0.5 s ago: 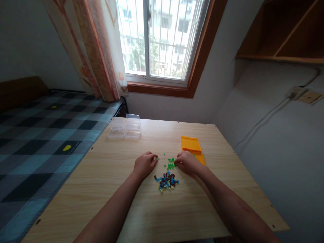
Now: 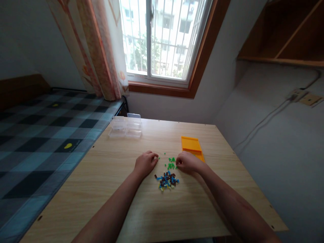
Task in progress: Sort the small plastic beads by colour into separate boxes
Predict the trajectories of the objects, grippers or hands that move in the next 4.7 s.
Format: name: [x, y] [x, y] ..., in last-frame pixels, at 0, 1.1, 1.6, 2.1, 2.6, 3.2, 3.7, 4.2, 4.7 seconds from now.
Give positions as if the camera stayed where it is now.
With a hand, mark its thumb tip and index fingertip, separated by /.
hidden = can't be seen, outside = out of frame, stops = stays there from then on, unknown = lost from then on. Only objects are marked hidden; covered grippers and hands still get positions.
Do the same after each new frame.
right hand: [180, 165]/[178, 167] [179, 168]/[178, 168] [200, 156]/[199, 156] [199, 158]/[197, 156] [194, 156]/[194, 158] [190, 154]/[189, 155] [174, 158]/[173, 159] [173, 156]/[172, 156] [174, 156]/[173, 157]

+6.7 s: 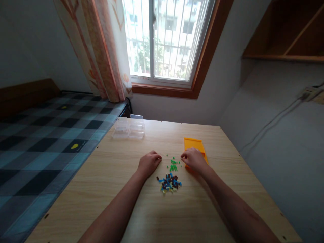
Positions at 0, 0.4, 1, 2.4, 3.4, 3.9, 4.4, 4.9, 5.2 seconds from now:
left hand: [160, 159]/[161, 160] [160, 158]/[161, 160] [159, 158]/[160, 160] [163, 147]/[163, 148] [165, 154]/[166, 154] [166, 153]/[167, 156] [189, 158]/[189, 160] [182, 150]/[183, 151] [166, 157]/[168, 157]
right hand: [183, 158]/[181, 159] [175, 161]/[175, 163] [177, 160]/[177, 162] [205, 158]/[202, 159] [174, 157]/[173, 157] [204, 158]/[202, 158] [202, 160]/[199, 158] [205, 155]/[202, 154] [184, 162]/[183, 163]

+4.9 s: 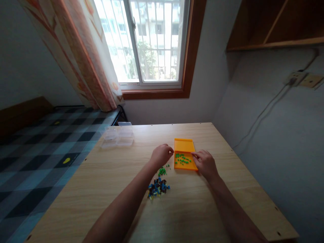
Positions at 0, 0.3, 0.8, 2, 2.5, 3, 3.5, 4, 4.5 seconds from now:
left hand: [170, 153]/[173, 154] [155, 163]/[158, 162] [157, 164]/[160, 165] [179, 157]/[180, 157] [174, 151]/[172, 149] [172, 152]/[172, 145] [173, 157]/[175, 155] [173, 165]/[182, 165] [172, 163]/[179, 163]
right hand: [194, 156]/[191, 155] [173, 165]/[172, 166] [163, 165]/[162, 166] [191, 156]/[190, 156] [196, 154]/[199, 150] [196, 156]/[191, 153] [198, 153]/[195, 152] [198, 152]/[195, 151] [198, 155]/[194, 152]

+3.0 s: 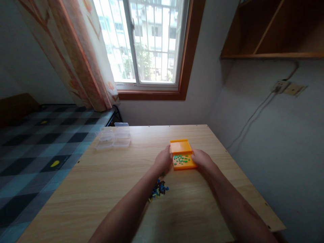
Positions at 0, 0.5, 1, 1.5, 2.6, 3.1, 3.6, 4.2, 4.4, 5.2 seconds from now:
left hand: [171, 153]/[170, 147] [171, 158]/[173, 156] [172, 166]/[180, 166] [170, 164]/[176, 164] [146, 162]/[150, 162] stops
right hand: [193, 157]/[189, 155] [195, 154]/[192, 153] [196, 154]/[192, 152] [195, 156]/[191, 154] [177, 158]/[175, 156] [183, 158]/[179, 158] [184, 158]/[181, 157] [184, 159]/[179, 157] [181, 160]/[177, 159] [184, 159]/[180, 159]

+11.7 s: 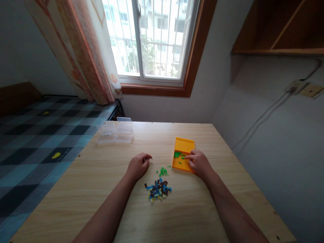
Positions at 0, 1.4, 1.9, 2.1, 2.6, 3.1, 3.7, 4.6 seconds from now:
right hand: [190, 160]/[185, 159] [186, 158]/[181, 154] [186, 158]/[181, 155] [186, 157]/[182, 154] [188, 157]/[186, 157] [185, 155]/[185, 156] [182, 156]/[180, 156] [183, 157]/[180, 156]

